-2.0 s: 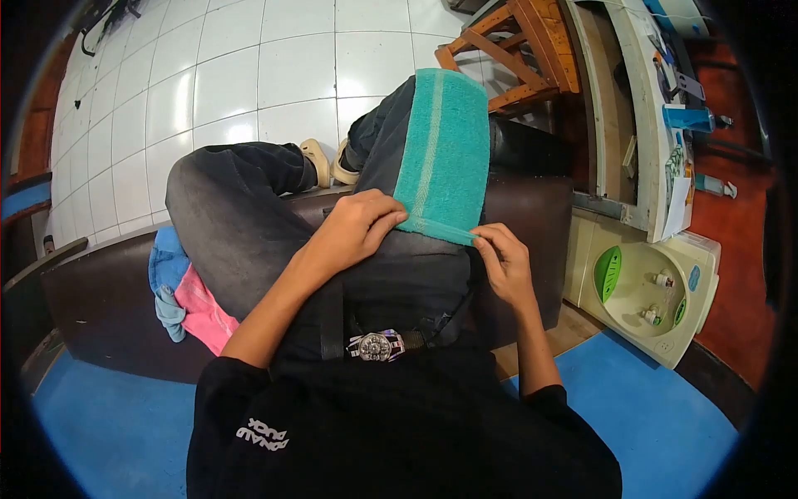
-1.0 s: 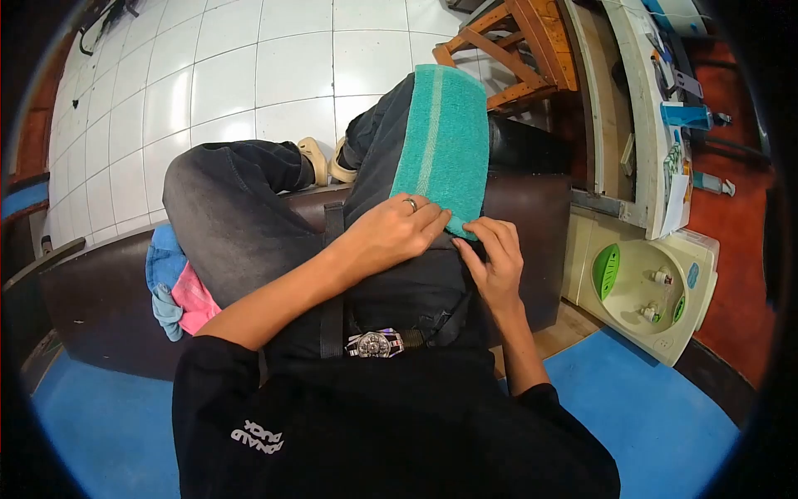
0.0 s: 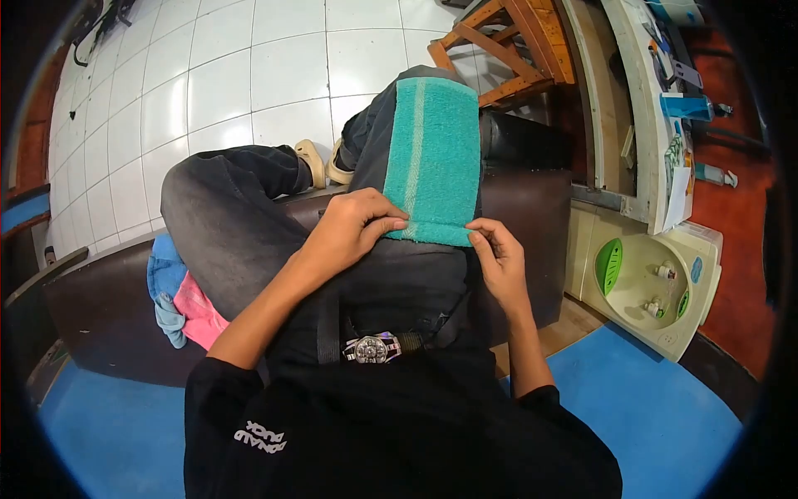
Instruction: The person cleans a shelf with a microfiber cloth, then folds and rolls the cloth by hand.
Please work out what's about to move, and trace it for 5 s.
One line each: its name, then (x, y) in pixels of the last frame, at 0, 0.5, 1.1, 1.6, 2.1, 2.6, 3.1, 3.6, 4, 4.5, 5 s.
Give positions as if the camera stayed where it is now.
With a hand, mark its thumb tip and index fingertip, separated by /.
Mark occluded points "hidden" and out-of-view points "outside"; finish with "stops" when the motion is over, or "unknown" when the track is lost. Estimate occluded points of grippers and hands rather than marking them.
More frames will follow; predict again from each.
left hand: (400, 224)/(402, 216) (438, 261)/(459, 238) (438, 245)/(457, 222) (446, 244)/(448, 230) (397, 235)/(400, 215) (389, 224)/(385, 214) (438, 252)/(452, 228) (442, 235)/(457, 215) (442, 244)/(457, 223) (439, 241)/(451, 212) (439, 224)/(452, 202)
right hand: (473, 234)/(470, 226) (471, 231)/(477, 224) (465, 252)/(472, 230) (464, 249)/(470, 233) (467, 237)/(471, 227) (468, 233)/(471, 227) (467, 224)/(473, 219) (464, 240)/(471, 215) (464, 241)/(471, 225) (464, 221)/(474, 207) (461, 228)/(471, 206)

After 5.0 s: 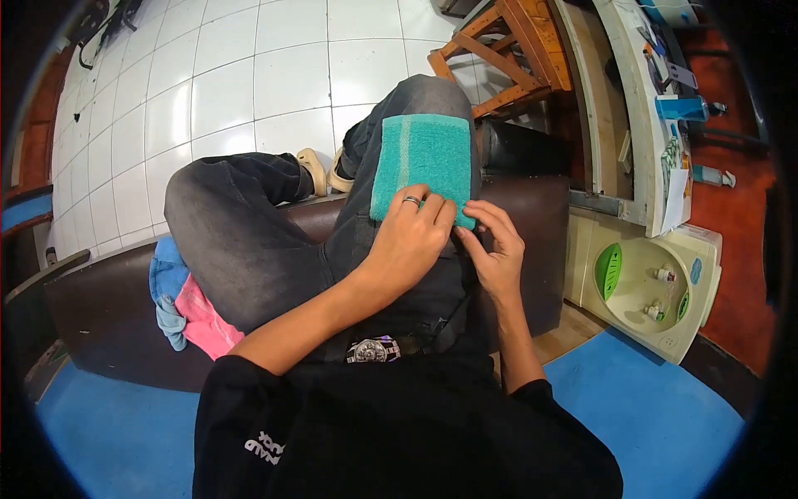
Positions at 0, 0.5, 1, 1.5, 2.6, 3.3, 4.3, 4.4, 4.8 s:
teal striped cloth: (424, 166) (420, 175) (418, 171) (418, 181) (418, 175) (409, 206) (393, 177) stops
left hand: (437, 228)/(449, 207) (447, 229)/(453, 211) (441, 219)/(444, 206) (443, 221)/(447, 206) (442, 199)/(446, 184) (439, 203)/(437, 188) (394, 159)/(380, 138) (390, 161)/(384, 137) (380, 169)/(390, 141)
right hand: (459, 232)/(469, 210) (463, 218)/(470, 209) (466, 207)/(474, 190) (462, 228)/(467, 201) (459, 210)/(471, 177) (455, 212)/(460, 200) (387, 215)/(421, 174) (380, 220)/(415, 174) (388, 221)/(417, 174)

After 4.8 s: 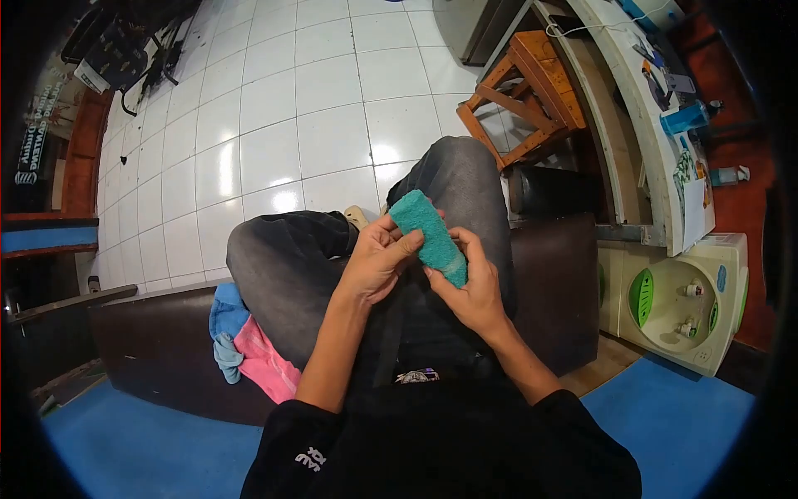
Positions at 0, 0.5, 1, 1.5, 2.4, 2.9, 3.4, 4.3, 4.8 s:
left hand: (419, 229)/(426, 205) (414, 223)/(425, 206) (421, 230)/(420, 212) (397, 220)/(400, 206) (378, 212)/(406, 202) (405, 219)/(422, 210) (395, 209)/(416, 211) (441, 252)/(439, 234) (434, 249)/(442, 241)
right hand: (428, 270)/(450, 231) (429, 273)/(451, 236) (436, 273)/(456, 234) (437, 266)/(448, 240) (435, 279)/(451, 261) (425, 275)/(425, 255) (443, 267)/(424, 270) (439, 260)/(453, 220) (429, 262)/(444, 227)

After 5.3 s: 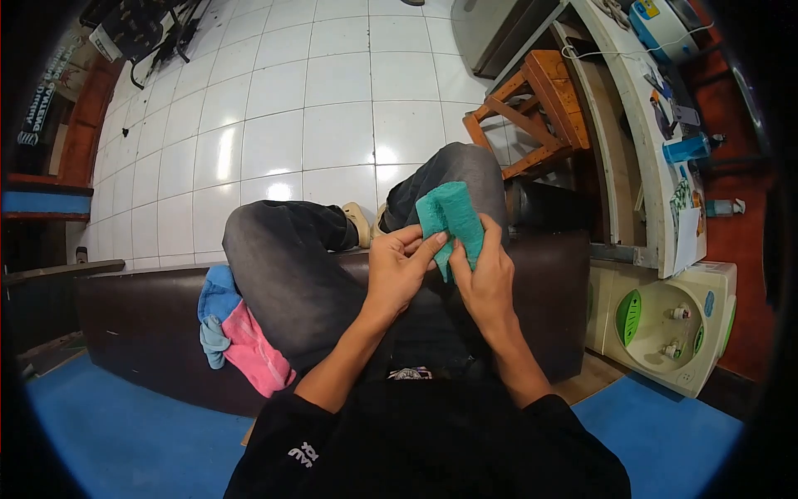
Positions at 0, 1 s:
teal striped cloth: (450, 227) (417, 224)
left hand: (443, 236)/(447, 229) (403, 218)/(408, 205)
right hand: (452, 246)/(472, 219) (429, 261)/(425, 238)

